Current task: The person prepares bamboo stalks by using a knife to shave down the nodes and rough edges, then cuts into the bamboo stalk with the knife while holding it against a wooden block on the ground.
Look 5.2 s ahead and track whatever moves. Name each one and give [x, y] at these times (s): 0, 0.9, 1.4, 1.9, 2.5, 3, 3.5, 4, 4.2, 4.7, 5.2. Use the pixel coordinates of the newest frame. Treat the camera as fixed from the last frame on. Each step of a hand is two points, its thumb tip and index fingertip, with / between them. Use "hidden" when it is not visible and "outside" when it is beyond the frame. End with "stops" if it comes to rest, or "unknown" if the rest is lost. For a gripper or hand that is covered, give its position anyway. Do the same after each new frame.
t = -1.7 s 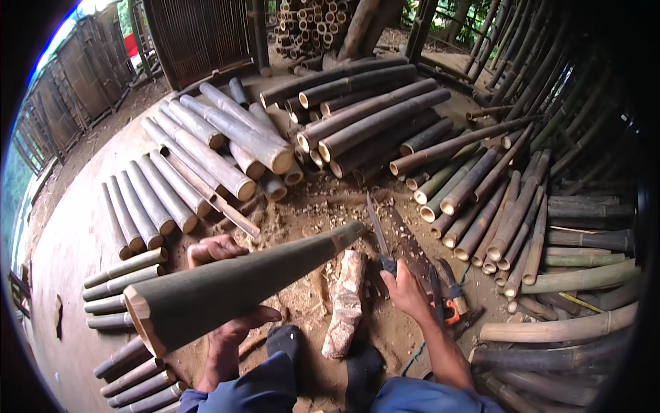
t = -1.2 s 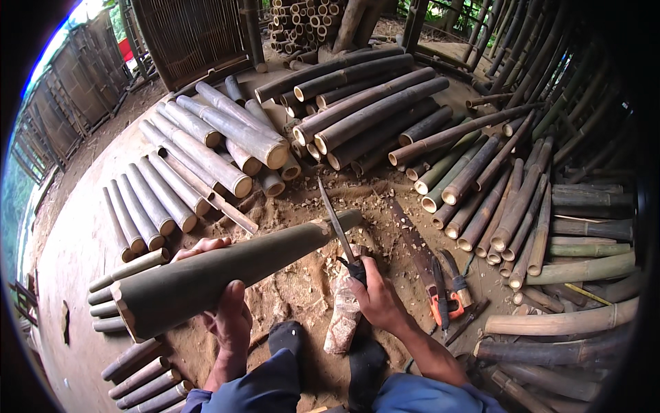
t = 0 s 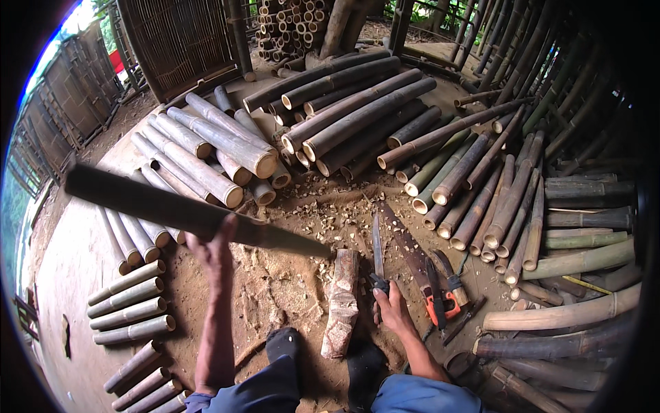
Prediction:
knife with dark wrapped handle: [377, 254] [379, 273] [354, 264] [326, 263] [329, 283] [354, 263] [369, 241] [360, 257] [376, 240] [356, 265] [381, 241]
green bamboo stalk: [206, 220] [286, 274] [326, 258] [329, 257] [339, 270] [343, 269] [342, 270] [343, 270] [343, 267] [345, 267] [349, 268]
left hand: [230, 220]/[214, 212] [249, 326]/[236, 305] [305, 314]/[287, 300] [313, 313]/[295, 304] [335, 320]/[326, 317] [335, 319]/[334, 319] [327, 317]/[337, 321] [328, 320]/[336, 322] [315, 318]/[321, 302] [330, 325]/[327, 320] [328, 323]/[338, 321]
right hand: [375, 290]/[378, 292] [374, 309]/[378, 310] [366, 292]/[374, 287] [344, 283]/[352, 275] [359, 288]/[370, 281] [370, 277]/[382, 274] [377, 265]/[386, 265] [370, 270]/[380, 269] [387, 261]/[397, 261] [369, 282]/[382, 277] [388, 262]/[399, 264]

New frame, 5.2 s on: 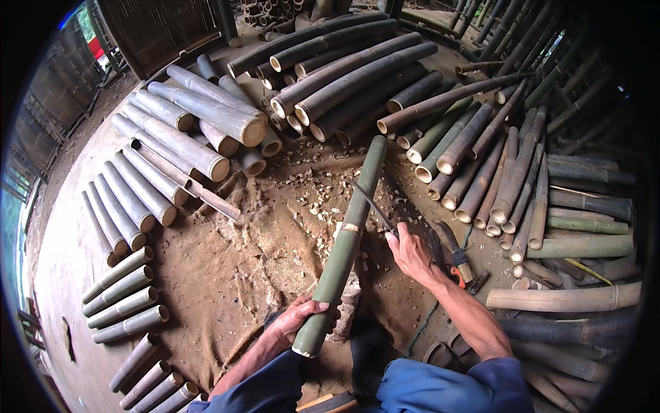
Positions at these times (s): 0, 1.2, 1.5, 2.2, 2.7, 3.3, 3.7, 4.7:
knife with dark wrapped handle: [378, 212] [366, 228] [357, 233] [325, 252] [400, 249] [397, 254] [392, 255] [375, 243]
green bamboo stalk: [344, 243] [337, 242] [337, 243] [333, 242] [333, 209] [110, 283] [114, 308] [118, 299]
left hand: [326, 305]/[335, 300] [320, 314]/[320, 302] [321, 314]/[322, 303] [310, 308]/[321, 305] [309, 329]/[304, 298] [142, 285]/[142, 287] [123, 288]/[133, 294] [303, 333]/[301, 326]
right hand: [387, 235]/[398, 236] [379, 242]/[390, 243] [368, 246]/[379, 245] [355, 271]/[365, 261] [403, 265]/[404, 267] [402, 264]/[411, 260] [403, 262]/[411, 258] [379, 268]/[391, 265]

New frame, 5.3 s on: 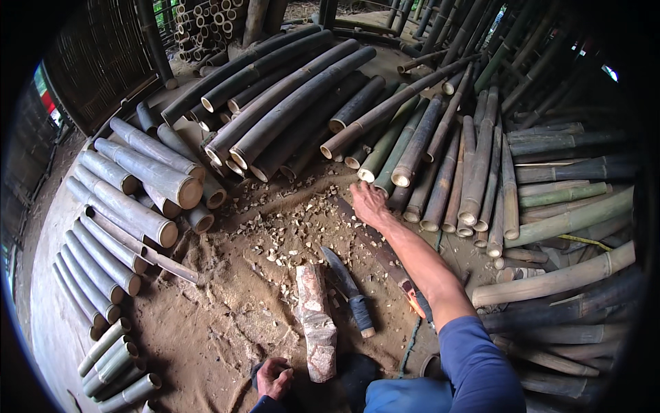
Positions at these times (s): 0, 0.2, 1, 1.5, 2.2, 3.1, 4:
grey-green bamboo stalk: [369, 142] [369, 142] [369, 142] [361, 122] [361, 124] [300, 235] [228, 280]
long thin brown bamboo pole: [394, 103] [394, 103] [416, 107] [429, 111] stops
left hand: [291, 371]/[286, 362] [290, 370]/[285, 358] [288, 369]/[284, 359] [287, 369]/[286, 363] [285, 370]/[286, 364] [265, 317]/[272, 314] [247, 291]/[229, 263]
right hand: [359, 201]/[354, 188] [331, 180]/[320, 165] [382, 162]/[381, 155] [349, 167]/[345, 161] [345, 162]/[345, 157] [279, 359]/[278, 352] [359, 309]/[367, 293]

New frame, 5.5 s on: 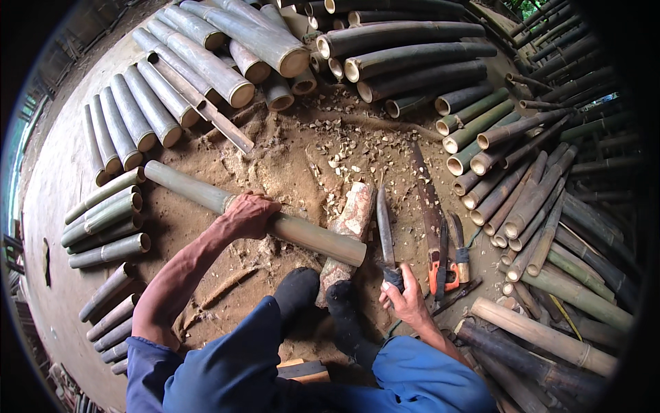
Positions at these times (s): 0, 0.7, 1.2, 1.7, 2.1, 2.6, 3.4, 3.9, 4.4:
knife with dark wrapped handle: [387, 240] [350, 228] [356, 239] [365, 236] [357, 235] [352, 233] [346, 231] [355, 237] [357, 237]
right hand: [384, 284]/[388, 274] [369, 273]/[382, 263] [370, 273]/[383, 264] [383, 271]/[394, 265] [379, 270]/[390, 261] [372, 267]/[384, 259] [371, 273]/[383, 262] [372, 271]/[386, 259] [376, 269]/[389, 262]

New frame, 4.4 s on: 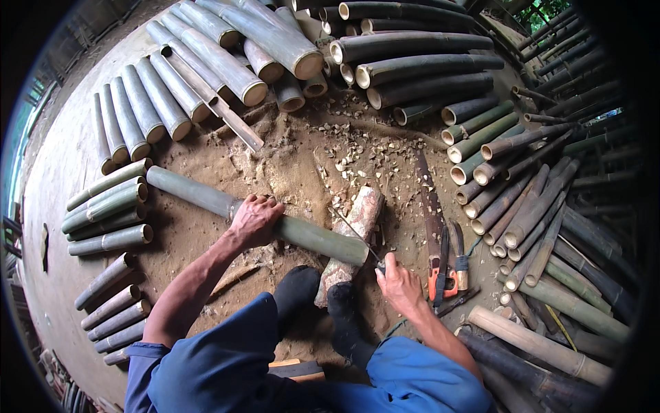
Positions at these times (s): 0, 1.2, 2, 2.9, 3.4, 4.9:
knife with dark wrapped handle: [359, 239] [360, 240] [368, 240] [362, 235] [372, 225] [370, 230]
grey-green bamboo stalk: [257, 217] [255, 220] [256, 219] [253, 222] [261, 201] [261, 201]
left hand: [275, 232]/[276, 214] [273, 227]/[276, 210] [274, 226]/[277, 206] [275, 232]/[275, 218] [277, 218]/[286, 198] [282, 213]/[286, 198]

